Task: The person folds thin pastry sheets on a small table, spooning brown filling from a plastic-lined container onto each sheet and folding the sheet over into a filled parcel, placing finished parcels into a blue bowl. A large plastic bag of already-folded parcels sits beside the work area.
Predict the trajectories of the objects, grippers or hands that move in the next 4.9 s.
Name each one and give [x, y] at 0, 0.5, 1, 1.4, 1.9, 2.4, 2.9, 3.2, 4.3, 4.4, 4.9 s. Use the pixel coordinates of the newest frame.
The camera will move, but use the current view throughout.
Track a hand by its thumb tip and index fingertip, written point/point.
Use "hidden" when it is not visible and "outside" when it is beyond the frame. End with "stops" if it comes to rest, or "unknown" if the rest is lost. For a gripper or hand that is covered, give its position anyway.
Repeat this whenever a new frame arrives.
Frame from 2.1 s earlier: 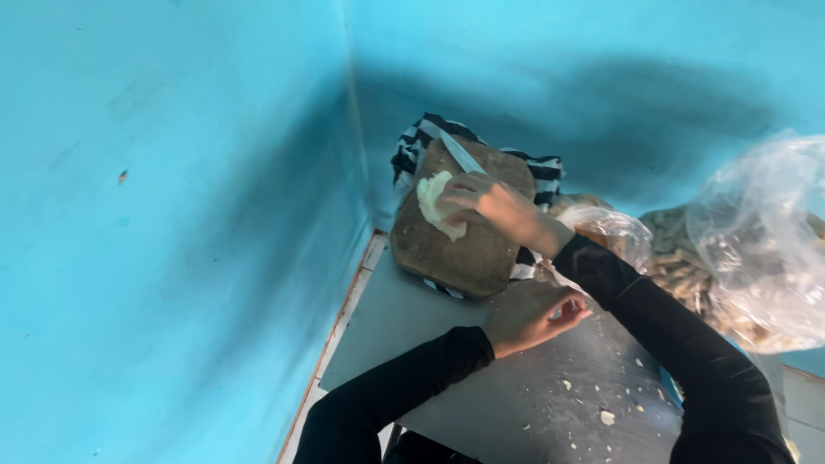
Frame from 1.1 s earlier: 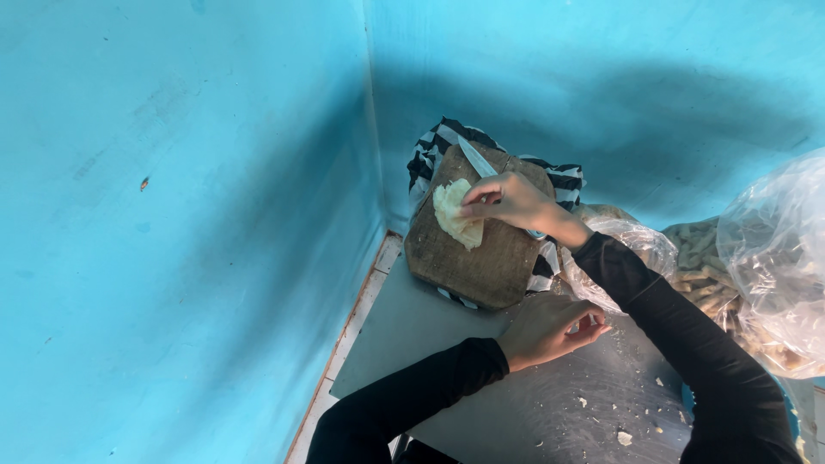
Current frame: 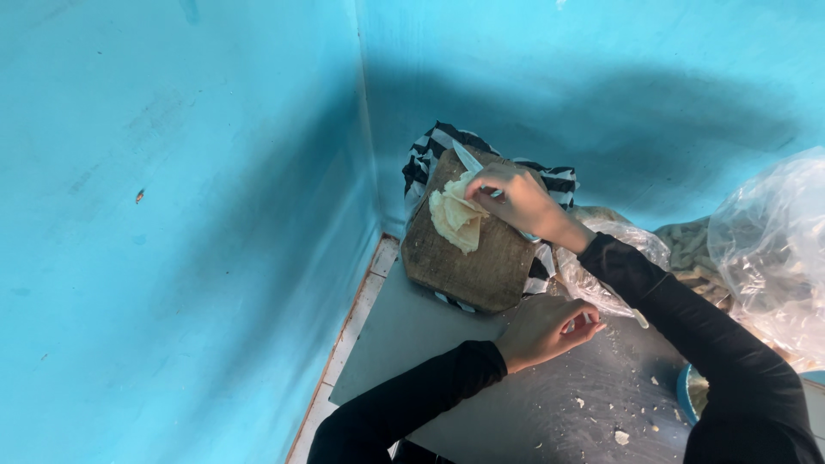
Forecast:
small stack of pale pastry sheets: [460, 210] [462, 207] [465, 196] [496, 167] [565, 261] [582, 319] [619, 314] [603, 320] [621, 312] [635, 309] [730, 327]
left hand: [598, 331]/[594, 320] [592, 345]/[600, 329] [474, 231]/[471, 210] [469, 234]/[467, 215] [494, 260]/[534, 273] [571, 296]/[588, 297] [606, 284]/[645, 285] [590, 295]/[624, 292] [621, 279]/[660, 274] [627, 273]/[672, 270] [707, 275]/[782, 283]
right hand: [477, 200]/[471, 195] [478, 202]/[472, 194] [478, 197]/[471, 169] [508, 171]/[513, 137] [583, 284]/[585, 257] [603, 354]/[605, 341] [630, 342]/[634, 332] [626, 332]/[631, 328] [635, 338]/[635, 332] [656, 337]/[656, 325] [711, 402]/[750, 371]

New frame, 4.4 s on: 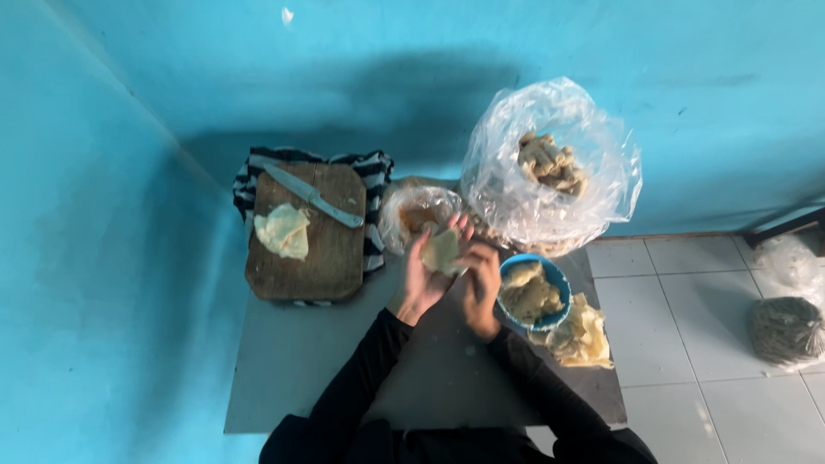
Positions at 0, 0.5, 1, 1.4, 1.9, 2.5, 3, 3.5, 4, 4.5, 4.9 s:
small stack of pale pastry sheets: [442, 253] [452, 253] [457, 251] [470, 256] [468, 259] [458, 274] [449, 285] [447, 292] [411, 306] [384, 300] [388, 297]
thin pale pastry sheet: hidden hidden hidden hidden hidden hidden hidden [473, 282] [486, 291] [441, 288] [442, 290]
left hand: [426, 228]/[458, 212] [420, 224]/[475, 209] [430, 232]/[473, 214] [459, 242]/[489, 216] [469, 251]/[487, 224] [449, 278]/[452, 240] [441, 290]/[452, 246] [432, 287]/[447, 251] [388, 299]/[406, 284] [360, 307]/[375, 293] [364, 303]/[382, 289]
right hand: [466, 267]/[458, 259] [464, 309]/[469, 279] [464, 283]/[469, 270] [478, 276]/[480, 265] [485, 266]/[490, 258] [467, 291]/[471, 279] [451, 309]/[457, 296] [483, 292]/[489, 279] [504, 279]/[500, 273] [445, 318]/[428, 291] [426, 317]/[425, 300]

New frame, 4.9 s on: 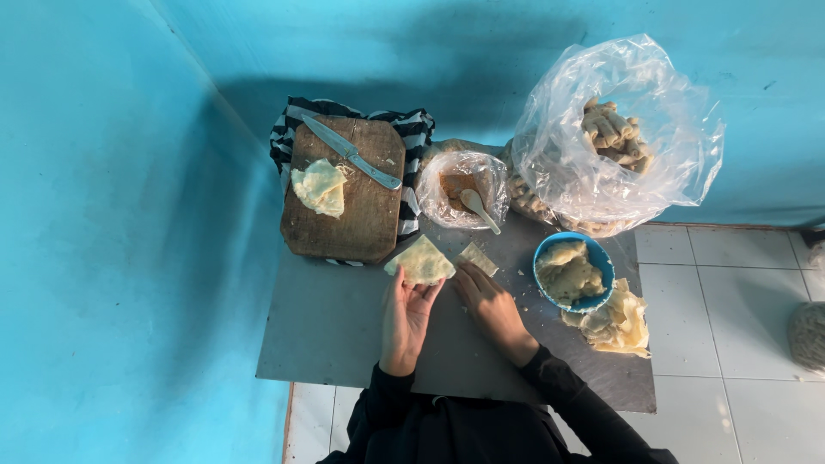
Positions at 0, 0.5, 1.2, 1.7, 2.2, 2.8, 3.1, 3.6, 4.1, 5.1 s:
small stack of pale pastry sheets: [420, 263] [462, 265] [462, 282] [449, 308] [424, 284] [424, 281] [419, 281] [428, 272] [464, 266] [472, 266]
thin pale pastry sheet: hidden hidden [489, 270] [479, 283] [465, 266] [470, 264] [469, 265] [474, 263] hidden hidden
left hand: [397, 267]/[415, 254] [434, 274]/[460, 263] [435, 282]/[458, 271] [439, 303]/[449, 291] [411, 285]/[422, 275] [412, 285]/[421, 268] [407, 287]/[416, 275] [408, 282]/[422, 272] [445, 286]/[457, 276] [468, 286]/[478, 275]
right hand: [457, 287]/[458, 270] [467, 310]/[477, 286] [510, 267]/[501, 260] [483, 281]/[483, 263] [482, 273]/[471, 254] [473, 292]/[463, 266] [471, 294]/[461, 267] [462, 301]/[459, 278] [479, 308]/[489, 288] [485, 286]/[488, 276]

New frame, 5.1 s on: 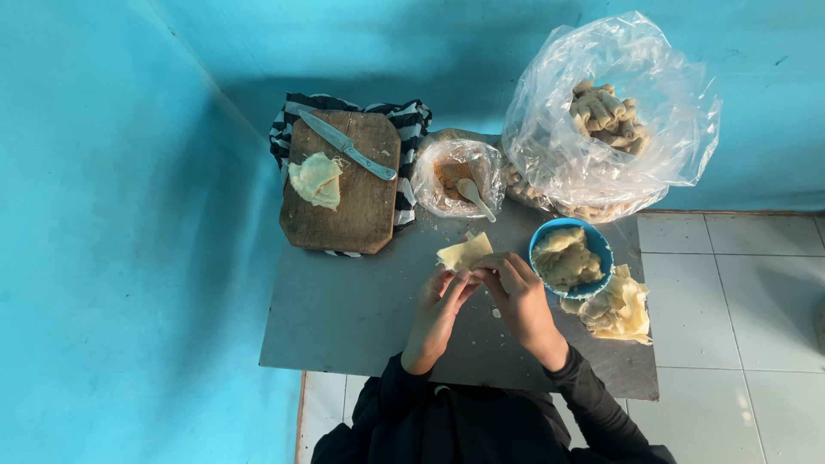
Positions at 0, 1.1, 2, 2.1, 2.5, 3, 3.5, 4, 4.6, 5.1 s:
small stack of pale pastry sheets: [465, 254] [457, 256] [447, 259] [445, 259] [420, 268] [405, 267] [406, 268] [412, 256] [421, 241] [423, 241]
thin pale pastry sheet: hidden hidden [478, 246] [479, 245] [480, 251] [466, 256] stops
left hand: [462, 273]/[473, 263] [453, 276]/[465, 260] [437, 273]/[449, 253] [435, 272]/[449, 259] [402, 278]/[418, 269] [384, 279]/[404, 265] [385, 279]/[404, 266] [397, 271]/[412, 256] [408, 254]/[422, 241] [411, 250]/[424, 240]
right hand: [479, 273]/[481, 263] [469, 279]/[471, 269] [495, 253]/[497, 238] [500, 250]/[492, 238] [502, 241]/[499, 226] [471, 284]/[458, 260] [464, 294]/[449, 270] [479, 287]/[469, 266] stops

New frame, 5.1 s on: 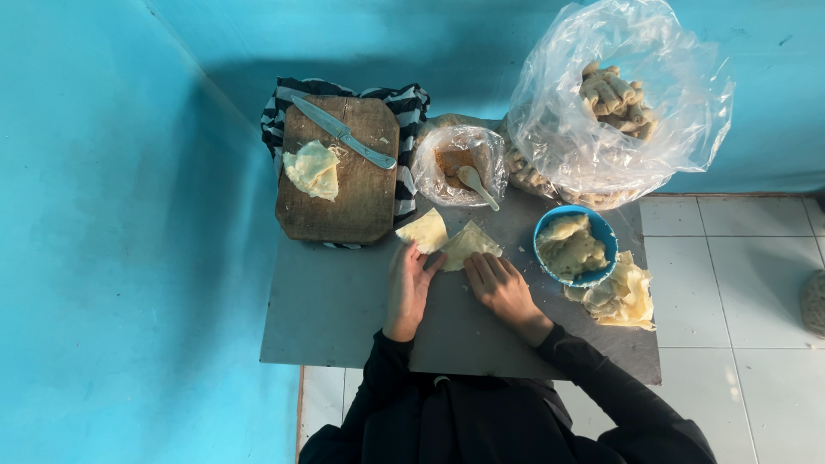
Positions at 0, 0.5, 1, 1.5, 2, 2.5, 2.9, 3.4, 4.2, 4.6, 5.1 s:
small stack of pale pastry sheets: [424, 231] [425, 228] [428, 226] [426, 226] [458, 242] [466, 247] [463, 248] [453, 253] [454, 252] [465, 267] [459, 286]
thin pale pastry sheet: hidden hidden hidden hidden hidden hidden hidden hidden hidden [464, 252] [492, 236]
left hand: [412, 241]/[425, 230] [415, 237]/[425, 226] [418, 237]/[424, 215] [416, 236]/[423, 215] [431, 256]/[450, 248] [452, 272]/[464, 261] [466, 279]/[467, 266] [471, 275]/[468, 249] [469, 273]/[460, 235] [470, 279]/[468, 255] [460, 296]/[461, 265]
right hand: [479, 275]/[471, 256] [475, 277]/[467, 257] [476, 278]/[469, 259] [464, 281]/[465, 263] [487, 271]/[496, 259] [481, 274]/[486, 258] [494, 275]/[482, 255] [479, 273]/[474, 241] [479, 263]/[475, 242] [483, 269]/[479, 256] [504, 230]/[503, 214]

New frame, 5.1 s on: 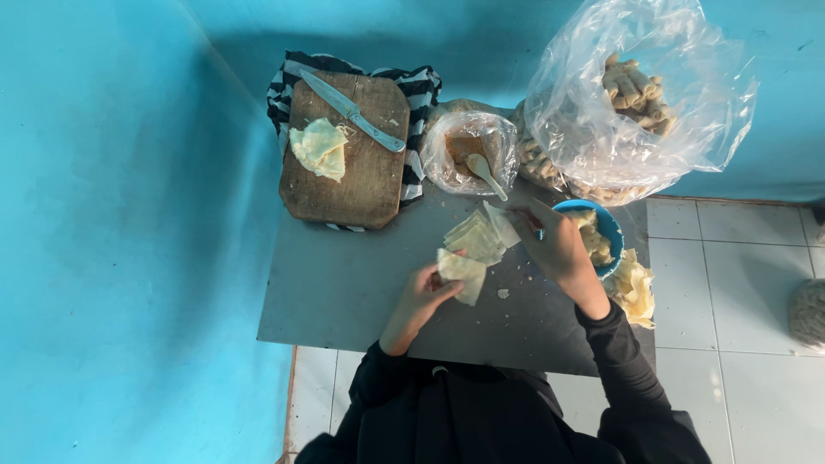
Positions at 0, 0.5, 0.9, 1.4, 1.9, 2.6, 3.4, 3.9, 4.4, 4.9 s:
small stack of pale pastry sheets: [462, 275] [425, 244] [425, 244] [420, 243] [462, 251] [493, 263] [502, 279] [485, 293] [446, 295] [430, 286]
thin pale pastry sheet: [500, 226] [473, 242] [474, 242] [473, 244] [486, 243] [486, 243] [486, 243] [486, 243] hidden hidden
thin pale pastry sheet: hidden hidden hidden hidden hidden hidden [514, 268] [502, 272] [475, 247] [473, 245]
left hand: [462, 285]/[464, 254] [424, 249]/[422, 229] [423, 251]/[423, 233] [416, 252]/[417, 232] [455, 271]/[458, 235] [480, 282]/[486, 254] [495, 291]/[486, 285] [473, 302]/[477, 292] [440, 299]/[449, 287] [424, 289]/[431, 279]
right hand: [512, 221]/[511, 204] [489, 260]/[479, 246] [480, 271]/[475, 257] [481, 278]/[473, 262] [490, 282]/[498, 268] [511, 287]/[516, 266] [529, 260]/[528, 243] [498, 262]/[497, 251] [484, 230]/[488, 218] [471, 276]/[467, 262]

